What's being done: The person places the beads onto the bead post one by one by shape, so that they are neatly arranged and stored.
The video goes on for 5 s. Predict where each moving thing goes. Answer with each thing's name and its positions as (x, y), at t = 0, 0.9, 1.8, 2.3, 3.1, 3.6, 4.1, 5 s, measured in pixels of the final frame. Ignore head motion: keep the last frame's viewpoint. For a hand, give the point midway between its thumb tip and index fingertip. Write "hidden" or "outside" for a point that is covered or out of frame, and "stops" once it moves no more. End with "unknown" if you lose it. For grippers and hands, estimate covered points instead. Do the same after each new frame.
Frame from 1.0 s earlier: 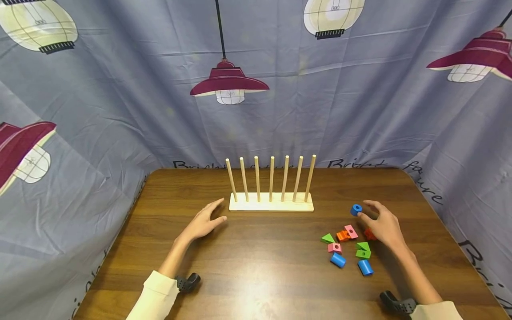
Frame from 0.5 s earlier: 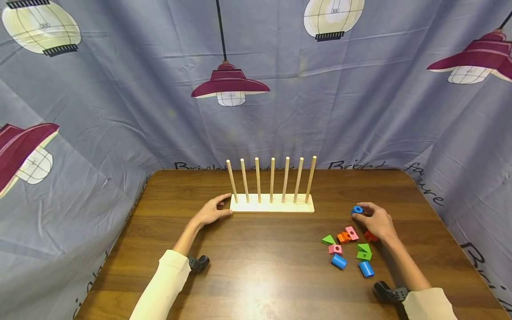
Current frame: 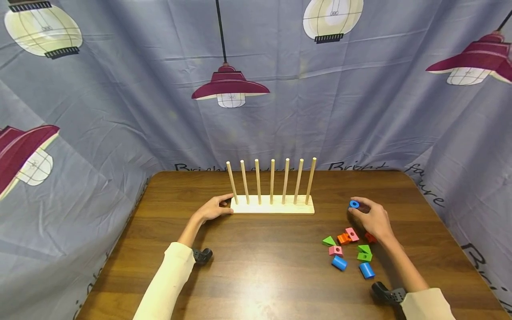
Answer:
blue cylinder bead: (354, 205) (291, 177) (234, 153) (227, 158) (229, 169) (234, 190) (236, 199) (236, 201)
right hand: (357, 204) (294, 176) (237, 153) (230, 158) (233, 169) (237, 188) (239, 198) (244, 199)

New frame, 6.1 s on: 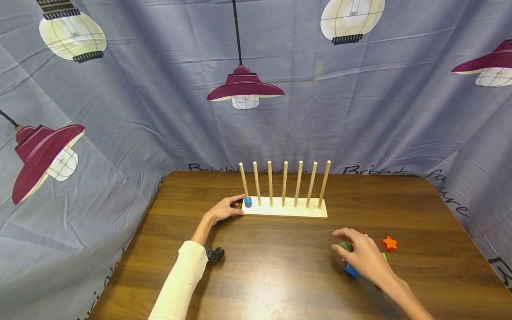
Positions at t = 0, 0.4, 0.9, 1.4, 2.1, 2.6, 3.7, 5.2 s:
blue cylinder bead: (352, 271) (352, 271) (353, 271) (349, 270) (305, 218) (267, 180) (240, 161) (246, 196)
right hand: (338, 242) (356, 272) (357, 273) (353, 269) (308, 219) (271, 182) (243, 161) (252, 198)

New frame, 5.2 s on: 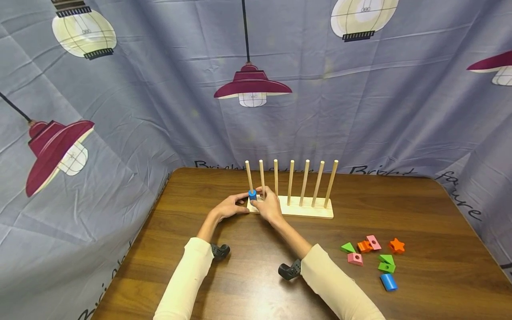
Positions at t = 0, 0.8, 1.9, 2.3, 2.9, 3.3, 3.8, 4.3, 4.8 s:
blue cylinder bead: (389, 282) (389, 282) (390, 282) (389, 282) (380, 276) (348, 248) (323, 207) (281, 172) (252, 156)
right hand: (258, 197) (306, 218) (395, 282) (392, 282) (381, 276) (352, 248) (325, 207) (285, 173) (255, 157)

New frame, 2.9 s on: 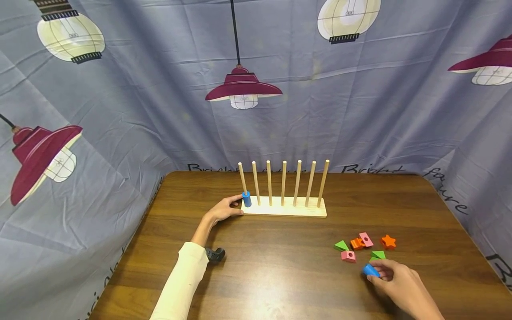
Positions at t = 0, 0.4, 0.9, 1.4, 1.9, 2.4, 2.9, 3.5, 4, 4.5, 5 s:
blue cylinder bead: (372, 272) (341, 246) (315, 206) (273, 172) (245, 158) (239, 158) (240, 166) (244, 183) (245, 190) stops
right hand: (374, 272) (345, 246) (318, 206) (277, 173) (247, 158) (241, 158) (243, 166) (247, 183) (249, 191) (261, 197) (302, 203)

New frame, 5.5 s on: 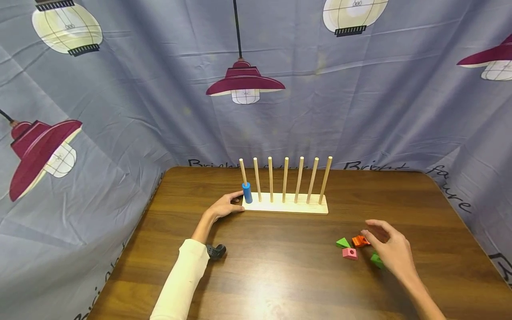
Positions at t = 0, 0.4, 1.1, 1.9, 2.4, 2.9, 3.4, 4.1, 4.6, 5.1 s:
green triangle bead: (380, 253) (380, 253) (376, 250) (376, 241) (341, 207) (289, 172) (254, 154) (256, 164) (258, 184) (260, 197)
right hand: (371, 229) (392, 250) (384, 250) (382, 238) (349, 206) (298, 172) (261, 153) (263, 162) (263, 183) (265, 197)

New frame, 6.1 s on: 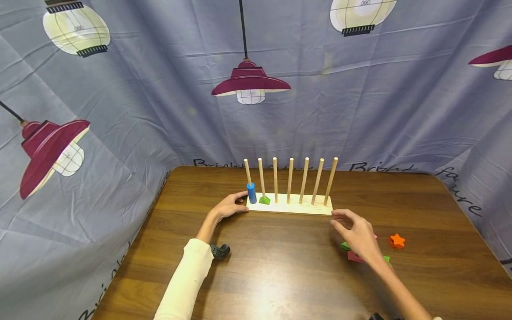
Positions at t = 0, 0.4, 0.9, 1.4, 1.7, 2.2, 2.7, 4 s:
green triangle bead: (386, 260) (386, 260) (381, 259) (366, 239) (330, 214) (277, 172) (259, 152) (263, 189)
right hand: (337, 219) (388, 257) (384, 261) (367, 240) (333, 213) (282, 173) (263, 153) (268, 188)

